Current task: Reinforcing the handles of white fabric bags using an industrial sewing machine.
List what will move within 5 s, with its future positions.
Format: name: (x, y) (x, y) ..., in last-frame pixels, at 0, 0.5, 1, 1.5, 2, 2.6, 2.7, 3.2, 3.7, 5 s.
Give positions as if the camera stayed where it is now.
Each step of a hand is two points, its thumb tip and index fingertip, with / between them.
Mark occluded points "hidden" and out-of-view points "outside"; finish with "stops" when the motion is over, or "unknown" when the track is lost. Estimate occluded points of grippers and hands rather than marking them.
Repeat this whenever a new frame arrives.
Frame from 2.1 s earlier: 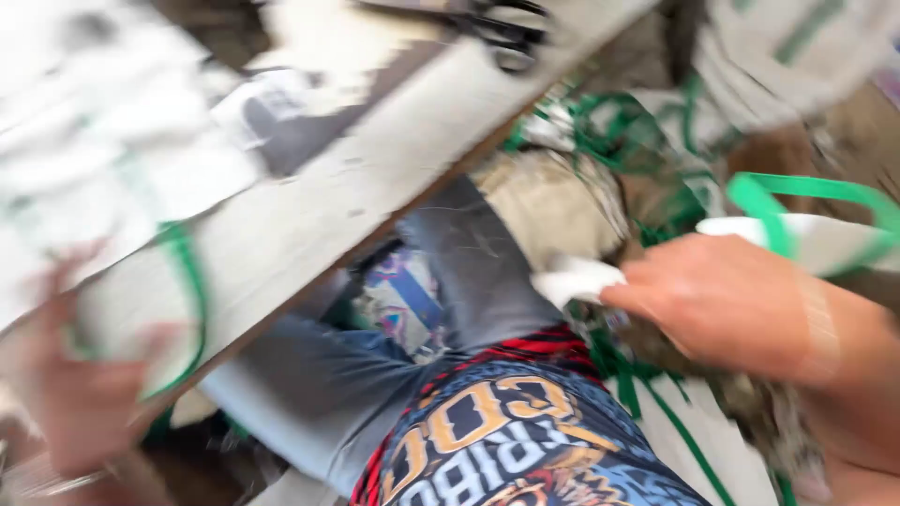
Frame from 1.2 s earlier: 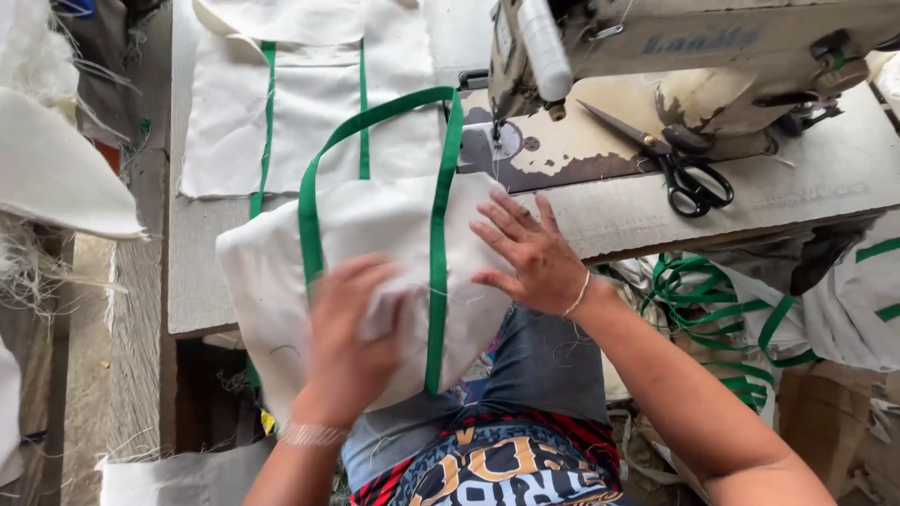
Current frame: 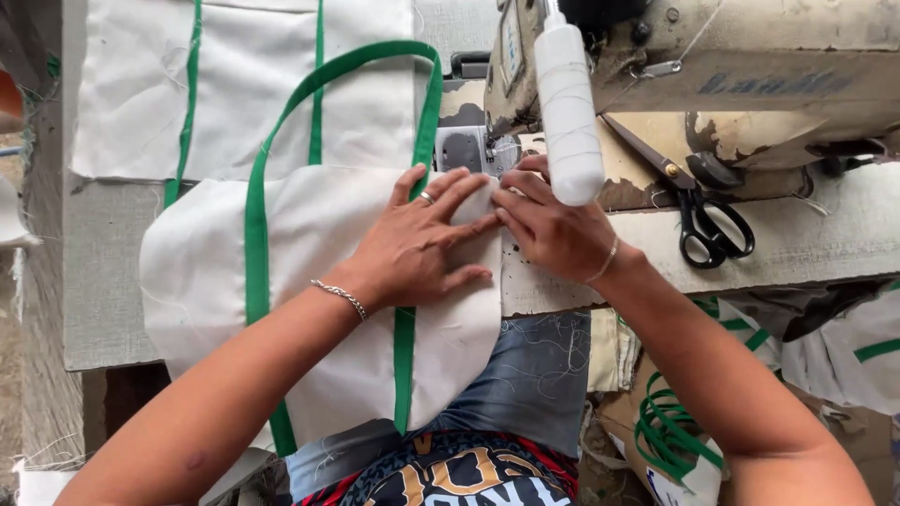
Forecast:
flat white bag panel with green handle: (326, 288) (331, 303) (356, 370) (356, 370) (356, 370) (356, 370) (356, 370) (356, 370) (356, 370) (326, 325)
white gusseted bag piece with green handle: (250, 82) (250, 82) (243, 21) (173, 187) outside outside outside outside (32, 457) (317, 351)
left hand: (491, 274)/(503, 216) (496, 249)/(506, 197) (170, 113)/(145, 95) unknown
right hand: (507, 196)/(517, 172) (508, 189)/(495, 165) (502, 194)/(497, 168) (457, 228)/(452, 200) outside (350, 465)/(388, 466) (349, 503)/(387, 500) outside outside (474, 403)/(480, 412)

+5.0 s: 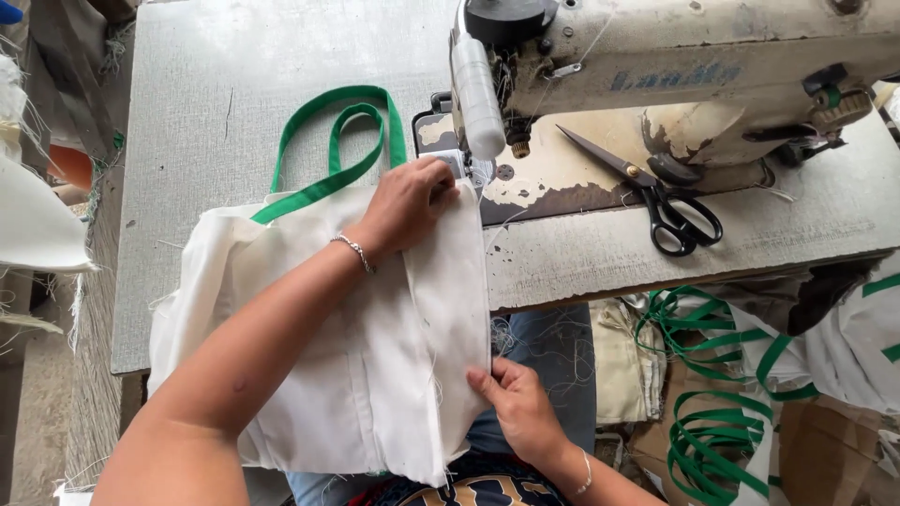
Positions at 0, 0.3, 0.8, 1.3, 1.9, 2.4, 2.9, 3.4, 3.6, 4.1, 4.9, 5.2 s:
flat white bag panel with green handle: (337, 302) (343, 305) (344, 291) (348, 286) (359, 287) (359, 288) (360, 286) (357, 289) (355, 290) (341, 277) (349, 324) (339, 331)
white gusseted bag piece with green handle: (330, 330) (330, 330) (327, 317) (328, 307) (321, 317) (316, 309) (314, 303) (311, 305) (311, 307) (320, 295) (334, 336) (328, 342)
left hand: (452, 191)/(445, 190) (452, 189)/(447, 190) (454, 186)/(453, 186) (454, 180)/(459, 178) (483, 290)/(475, 214) (478, 293)/(477, 217) (481, 285)/(486, 211) (476, 294)/(486, 221) (476, 298)/(487, 225) (470, 326)/(484, 270) (471, 480)/(464, 477) (481, 464)/(472, 465)
right hand: (471, 372)/(478, 382) (486, 265)/(489, 246) (467, 231)/(471, 192) (469, 219)/(495, 206) (473, 228)/(474, 186) (471, 227)/(476, 189) (703, 176)/(751, 137) (733, 169)/(722, 177) (710, 205)/(706, 201) (469, 383)/(466, 364) (465, 415)/(459, 400) (474, 430)/(484, 398)

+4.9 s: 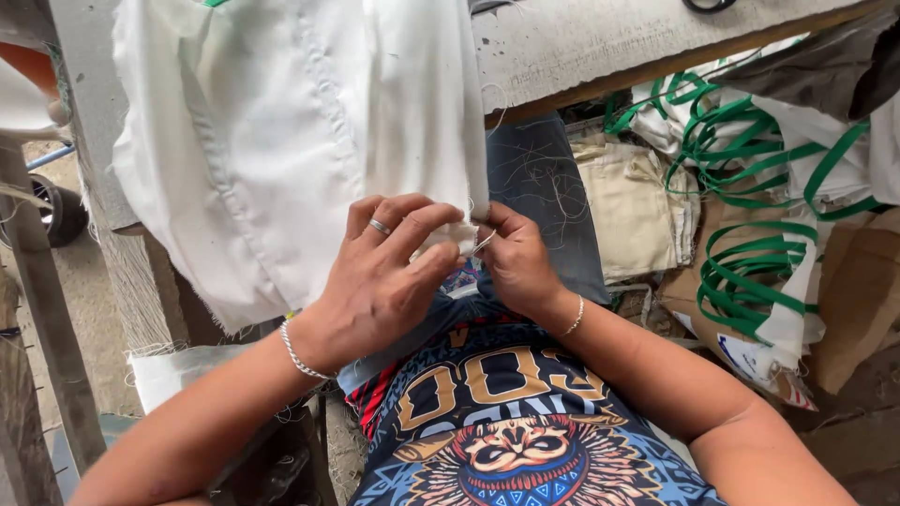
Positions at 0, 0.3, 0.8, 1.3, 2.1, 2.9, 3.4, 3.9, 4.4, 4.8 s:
flat white bag panel with green handle: (309, 119) (306, 138) (309, 130) (308, 122) (275, 58) (252, 30) (256, 40) (266, 45) (264, 33) (260, 32)
white gusseted bag piece with green handle: (295, 134) (296, 150) (299, 141) (298, 135) (269, 68) (268, 37) (271, 48) (276, 49) (276, 41) (271, 40)
left hand: (462, 256)/(456, 257) (478, 256)/(469, 259) (469, 259)/(467, 259) (458, 178)/(461, 113) (411, 58)/outside (450, 144)/(440, 137) (458, 135)/(452, 142) (456, 133)/(469, 141) (452, 124)/(456, 137) (453, 127)/(463, 134)
right hand: (465, 229)/(457, 215) (476, 244)/(484, 211) (485, 240)/(475, 242) (490, 252)/(489, 254) (486, 147)/(484, 154) (469, 123)/(470, 127) (482, 128)/(480, 131) (484, 125)/(478, 134) (490, 123)/(485, 134) (481, 122)/(478, 135)

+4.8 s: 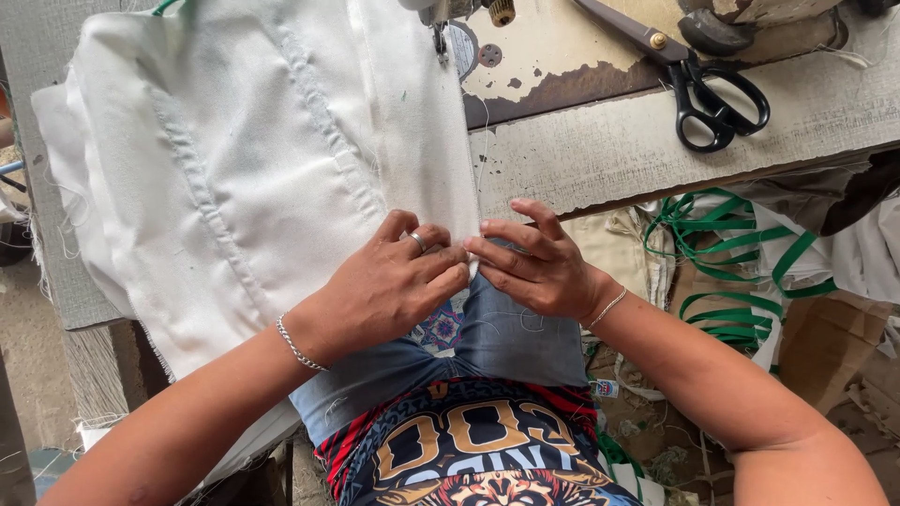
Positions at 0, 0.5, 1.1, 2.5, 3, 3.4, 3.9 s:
flat white bag panel with green handle: (256, 169) (254, 151) (233, 38) (213, 42) (215, 27) outside outside
white gusseted bag piece with green handle: (267, 176) (270, 156) (249, 48) (240, 43) (239, 33) outside outside
left hand: (454, 270)/(464, 275) (435, 263)/(462, 217) (410, 174)/(440, 125) (431, 137)/(444, 144) (443, 142)/(448, 143) (432, 104)/(437, 106) (417, 82)/(414, 85)
right hand: (482, 257)/(477, 265) (481, 262)/(476, 261) (460, 142)/(463, 153) (466, 166)/(454, 133) (462, 163)/(456, 139) (447, 149)/(453, 102) (441, 118)/(451, 77)

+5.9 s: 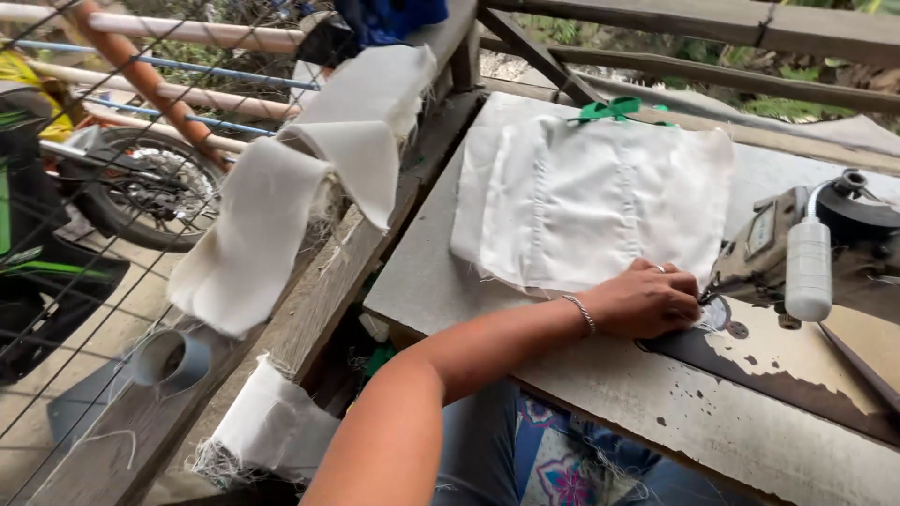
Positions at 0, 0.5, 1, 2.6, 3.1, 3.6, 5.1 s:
flat white bag panel with green handle: (584, 204) (556, 226) (553, 373) (545, 360) (551, 355) (547, 326) (535, 327)
white gusseted bag piece with green handle: (593, 204) (571, 232) (558, 370) (563, 362) (568, 359) (561, 320) (547, 322)
left hand: (686, 325)/(687, 320) (563, 273)/(569, 224) (530, 326)/(505, 299) (541, 277)/(565, 249) (563, 258)/(569, 257) (598, 202)/(584, 202) (650, 397)/(702, 349)

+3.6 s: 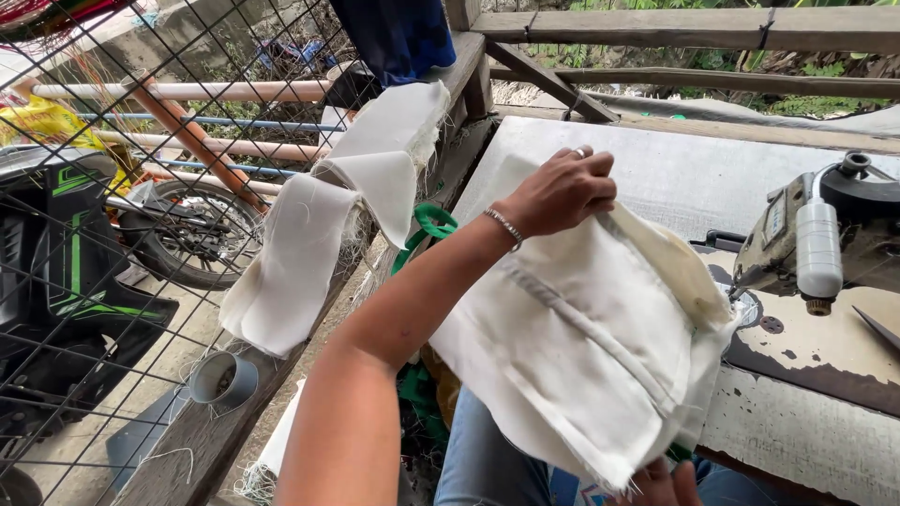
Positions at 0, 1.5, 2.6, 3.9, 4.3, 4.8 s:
flat white bag panel with green handle: (570, 330) (558, 330) (561, 317) (564, 321) (566, 309) (564, 335)
white gusseted bag piece with green handle: (584, 323) (568, 323) (571, 311) (576, 317) (581, 301) (572, 293)
left hand: (609, 207)/(596, 208) (679, 394)/(728, 343) (653, 434)/(677, 404) (692, 395)/(720, 371) (688, 366)/(705, 349) (671, 334)/(699, 311)

